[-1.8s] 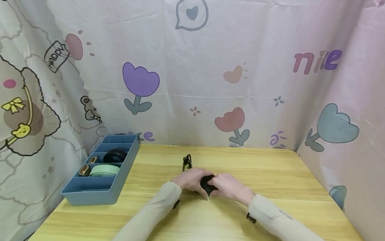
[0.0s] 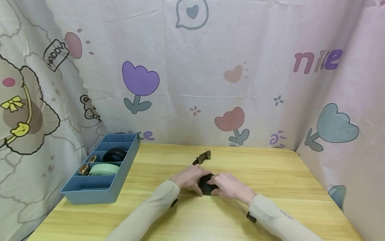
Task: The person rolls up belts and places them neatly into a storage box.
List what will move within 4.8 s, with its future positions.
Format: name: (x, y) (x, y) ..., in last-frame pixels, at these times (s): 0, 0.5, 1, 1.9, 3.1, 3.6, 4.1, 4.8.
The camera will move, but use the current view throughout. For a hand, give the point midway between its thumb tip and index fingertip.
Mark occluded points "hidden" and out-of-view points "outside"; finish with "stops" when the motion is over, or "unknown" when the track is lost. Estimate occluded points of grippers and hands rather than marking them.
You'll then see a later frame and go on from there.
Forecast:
black belt with metal buckle: (206, 185) (206, 186) (205, 186) (206, 186) (205, 181) (203, 182) (199, 187) (186, 186)
left hand: (203, 190) (203, 192) (203, 191) (206, 190) (201, 177) (201, 177) (194, 179) (183, 186)
right hand: (206, 192) (206, 193) (205, 195) (205, 195) (203, 190) (204, 191) (201, 195) (190, 192)

